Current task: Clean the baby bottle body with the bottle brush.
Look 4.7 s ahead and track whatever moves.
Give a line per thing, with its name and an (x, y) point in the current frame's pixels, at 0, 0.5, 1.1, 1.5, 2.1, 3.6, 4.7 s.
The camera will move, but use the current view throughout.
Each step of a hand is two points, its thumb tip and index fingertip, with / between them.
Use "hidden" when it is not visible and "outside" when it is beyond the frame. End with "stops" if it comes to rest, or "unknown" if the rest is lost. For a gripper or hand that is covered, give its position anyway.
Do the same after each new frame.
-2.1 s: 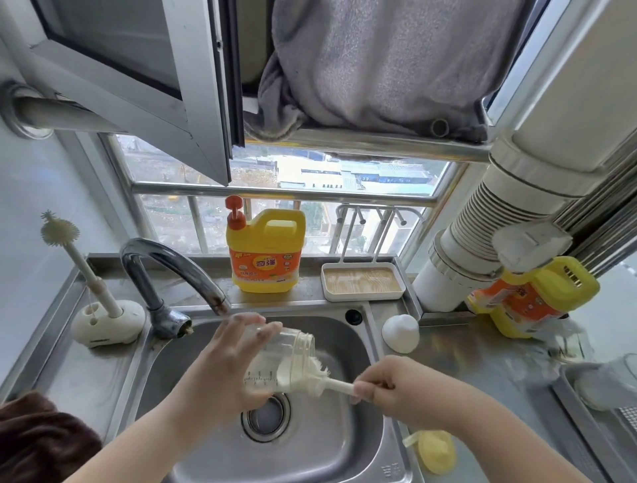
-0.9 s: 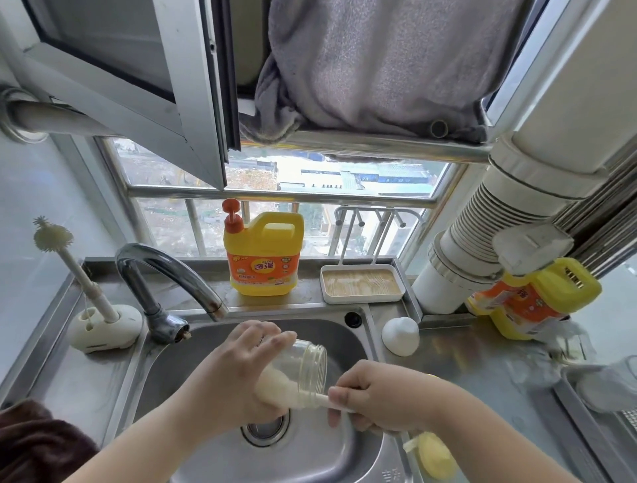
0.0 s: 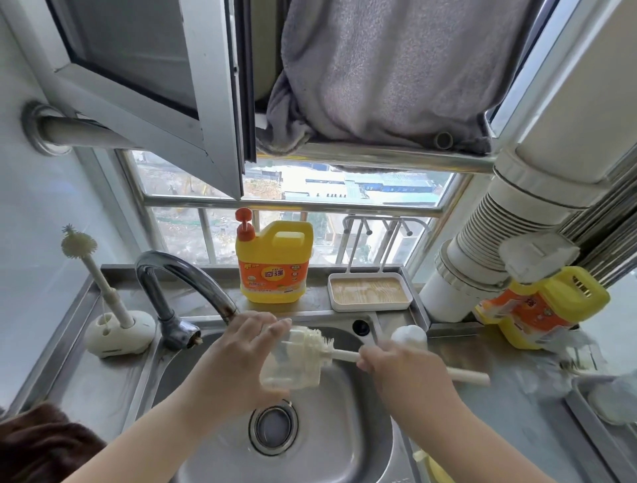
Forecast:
clear baby bottle body: (287, 361) (290, 362) (302, 394) (305, 371) (300, 359) (296, 356) (312, 368)
white long-handled bottle brush: (350, 357) (352, 346) (330, 410) (347, 356) (350, 359) (368, 343) (350, 348)
left hand: (289, 398)/(287, 323) (292, 398)/(286, 324) (295, 435)/(308, 349) (299, 411)/(308, 333) (297, 393)/(302, 322) (295, 392)/(294, 318) (300, 408)/(313, 330)
right hand: (360, 375)/(366, 379) (365, 350)/(372, 365) (332, 394)/(342, 428) (367, 392)/(374, 382) (358, 359)/(364, 367) (383, 351)/(385, 360) (356, 361)/(377, 368)

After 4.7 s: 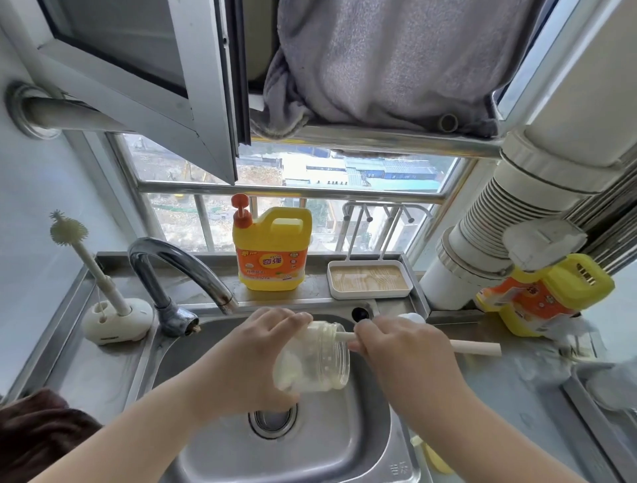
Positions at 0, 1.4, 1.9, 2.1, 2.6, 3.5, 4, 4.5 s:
clear baby bottle body: (310, 358) (291, 363) (298, 345) (307, 359) (303, 352) (310, 350) (311, 359) (307, 356)
white long-handled bottle brush: (348, 338) (331, 375) (345, 366) (341, 392) (338, 377) (354, 371) (355, 340) (374, 338)
left hand: (298, 398)/(311, 319) (285, 407)/(290, 323) (298, 388)/(297, 308) (297, 397)/(309, 319) (297, 392)/(309, 310) (297, 399)/(313, 310) (303, 400)/(320, 314) (299, 399)/(310, 314)
right hand: (354, 351)/(376, 358) (334, 370)/(345, 382) (352, 361)/(362, 380) (345, 383)/(365, 400) (338, 372)/(356, 389) (358, 360)/(364, 383) (390, 354)/(377, 358) (400, 344)/(407, 352)

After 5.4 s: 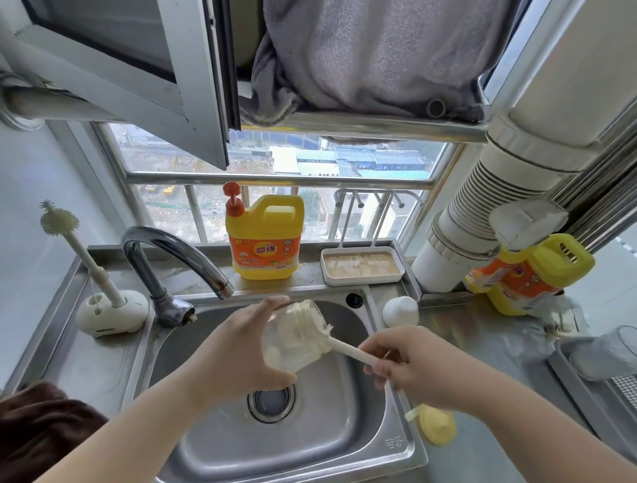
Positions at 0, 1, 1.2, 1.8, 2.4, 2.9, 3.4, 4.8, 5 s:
clear baby bottle body: (294, 338) (294, 337) (276, 326) (300, 329) (307, 343) (292, 332) (301, 334) (282, 315) (288, 305)
white long-handled bottle brush: (354, 353) (343, 315) (360, 319) (363, 304) (360, 318) (379, 304) (357, 308) (375, 298) (364, 301)
left hand: (294, 378)/(295, 303) (314, 355)/(287, 308) (299, 346)/(278, 307) (312, 345)/(303, 308) (328, 349)/(303, 295) (305, 345)/(309, 296) (308, 342)/(309, 290) (284, 336)/(308, 297) (295, 323)/(307, 289)
right hand: (369, 358)/(353, 359) (346, 317)/(330, 309) (365, 319)/(350, 315) (371, 314)/(354, 305) (368, 324)/(349, 315) (379, 312)/(363, 304) (367, 314)/(351, 306) (374, 307)/(360, 309) (369, 313)/(352, 311)

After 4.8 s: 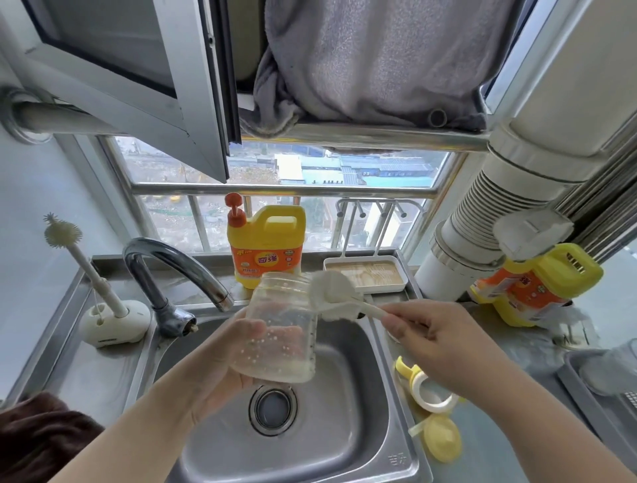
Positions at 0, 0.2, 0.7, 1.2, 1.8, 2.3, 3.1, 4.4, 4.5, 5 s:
clear baby bottle body: (280, 329) (286, 319) (277, 323) (281, 322) (276, 324) (277, 316) (275, 334) (284, 329) (285, 327) (280, 314)
white long-handled bottle brush: (374, 312) (363, 315) (372, 348) (365, 319) (370, 342) (364, 324) (349, 311) (342, 327) (360, 330) (350, 356)
left hand: (281, 352)/(307, 310) (291, 339)/(306, 302) (291, 338)/(299, 298) (278, 326)/(302, 310) (282, 317)/(296, 300) (275, 317)/(297, 292) (290, 316)/(303, 301) (287, 324)/(305, 307) (277, 321)/(301, 307) (287, 330)/(302, 299)
right hand: (373, 321)/(359, 323) (369, 327)/(351, 326) (371, 352)/(355, 352) (370, 326)/(353, 324) (369, 348)/(354, 350) (369, 332)/(355, 336) (357, 325)/(344, 333) (350, 337)/(337, 342) (361, 335)/(347, 339) (356, 360)/(342, 362)

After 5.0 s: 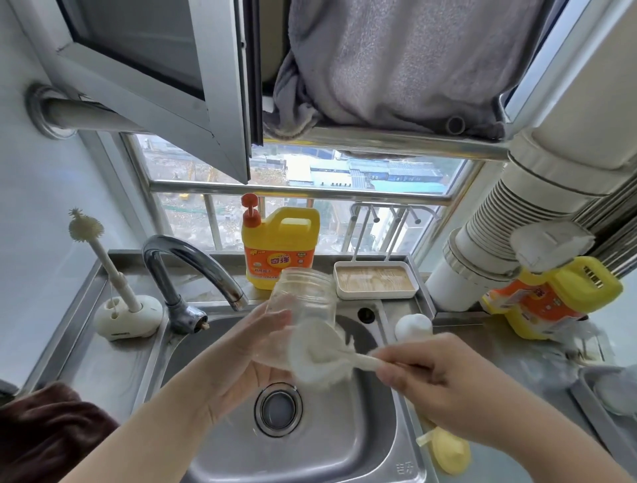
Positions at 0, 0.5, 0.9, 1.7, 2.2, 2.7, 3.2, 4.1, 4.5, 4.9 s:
clear baby bottle body: (298, 317) (297, 323) (296, 323) (311, 327) (305, 324) (308, 320) (306, 325) (296, 311) (285, 318) (277, 313)
white long-handled bottle brush: (367, 362) (376, 317) (383, 340) (367, 330) (394, 321) (372, 325) (378, 341) (364, 355) (385, 348) (369, 352)
left hand: (307, 334)/(318, 303) (307, 340)/(315, 300) (296, 326)/(316, 310) (311, 332)/(325, 305) (306, 336)/(317, 299) (310, 336)/(323, 301) (300, 320)/(330, 314) (306, 337)/(323, 316) (272, 320)/(311, 303) (270, 312)/(309, 296)
right hand: (374, 367)/(358, 368) (379, 328)/(367, 327) (395, 350)/(369, 346) (376, 339)/(360, 339) (393, 327)/(385, 344) (378, 335)/(364, 345) (378, 345)/(363, 354) (366, 354)/(357, 365) (386, 350)/(376, 366) (373, 355)/(361, 367)

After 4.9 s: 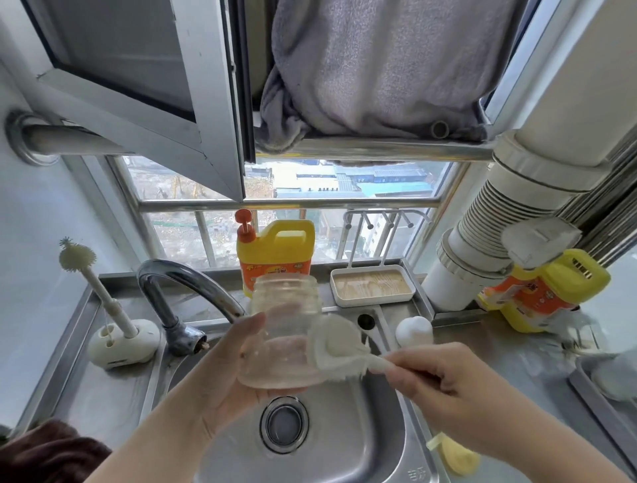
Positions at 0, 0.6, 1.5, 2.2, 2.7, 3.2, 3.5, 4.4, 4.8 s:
clear baby bottle body: (284, 333) (290, 332) (290, 345) (277, 329) (269, 327) (289, 309) (294, 301) (302, 312) (307, 317)
white long-handled bottle brush: (379, 365) (371, 367) (384, 333) (341, 345) (355, 333) (369, 311) (376, 305) (378, 296) (374, 319)
left hand: (279, 334)/(313, 311) (293, 323)/(309, 313) (297, 354)/(310, 322) (284, 352)/(298, 312) (269, 336)/(296, 310) (291, 327)/(307, 288) (300, 318)/(309, 282) (303, 337)/(314, 292) (309, 285)/(325, 298)
right hand: (384, 368)/(371, 381) (375, 374)/(365, 380) (379, 339)/(377, 362) (348, 350)/(339, 360) (359, 336)/(352, 354) (370, 315)/(363, 333) (377, 314)/(376, 336) (377, 303)/(373, 322) (380, 332)/(365, 336)

